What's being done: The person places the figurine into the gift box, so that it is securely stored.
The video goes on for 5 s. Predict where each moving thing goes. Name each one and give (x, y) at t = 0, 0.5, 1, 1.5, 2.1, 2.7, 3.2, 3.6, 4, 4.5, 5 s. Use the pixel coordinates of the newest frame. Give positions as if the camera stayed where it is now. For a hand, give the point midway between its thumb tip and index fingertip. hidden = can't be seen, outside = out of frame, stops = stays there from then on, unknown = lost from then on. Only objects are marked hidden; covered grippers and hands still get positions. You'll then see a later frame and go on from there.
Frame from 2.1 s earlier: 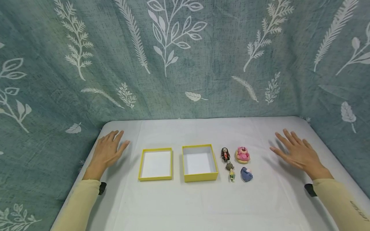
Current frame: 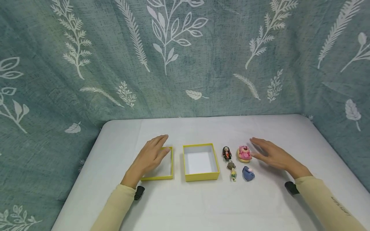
left hand: (174, 141) (182, 143) (188, 146) (191, 148) (193, 155) stops

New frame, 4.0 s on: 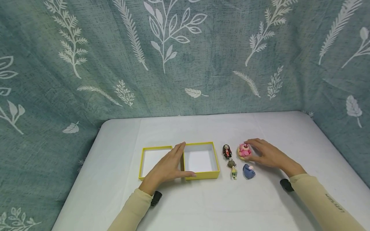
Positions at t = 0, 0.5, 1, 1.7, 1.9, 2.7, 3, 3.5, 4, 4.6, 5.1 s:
pink bear figurine: (245, 151) (245, 151) (245, 151) (247, 150) (247, 149) (243, 147) (241, 145) (234, 143) (226, 145) (219, 147) (213, 152)
right hand: (247, 149) (246, 150) (247, 150) (250, 149) (250, 147) (246, 145) (243, 144) (237, 143) (230, 144) (222, 147) (216, 151)

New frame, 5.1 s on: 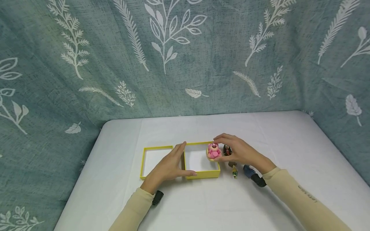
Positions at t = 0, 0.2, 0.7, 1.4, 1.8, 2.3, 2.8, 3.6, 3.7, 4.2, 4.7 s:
pink bear figurine: (214, 151) (213, 152) (211, 153) (208, 155) stops
right hand: (217, 150) (216, 151) (213, 151) (210, 153) stops

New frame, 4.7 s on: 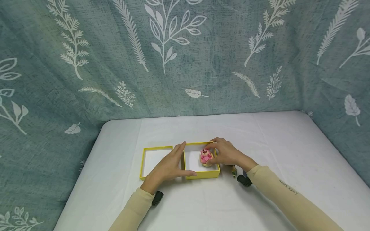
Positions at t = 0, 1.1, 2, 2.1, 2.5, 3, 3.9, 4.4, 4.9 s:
right hand: (208, 155) (208, 155) (209, 154) (209, 154) (210, 155) (209, 155) (211, 152) (235, 152) (248, 160)

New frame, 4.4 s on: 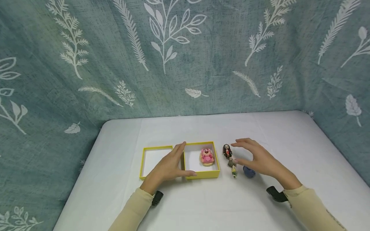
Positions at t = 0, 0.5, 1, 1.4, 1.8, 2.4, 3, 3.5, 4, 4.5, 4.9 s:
blue figurine: (249, 171) (249, 171) (249, 171) (249, 171) (250, 171) (250, 170) (251, 170) (249, 168) (240, 164) (228, 160) (220, 158)
right hand: (235, 152) (249, 160) (249, 168) (247, 169) (247, 170) (250, 168) (250, 168) (249, 165) (241, 162) (229, 159) (220, 157)

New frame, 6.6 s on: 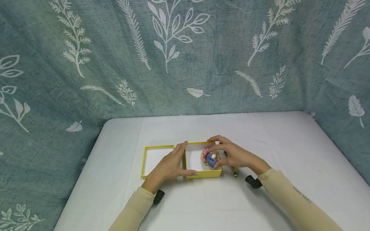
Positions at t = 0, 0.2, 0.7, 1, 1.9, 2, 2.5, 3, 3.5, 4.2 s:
blue figurine: (212, 160) (211, 162) (209, 162) (209, 163) (207, 165) stops

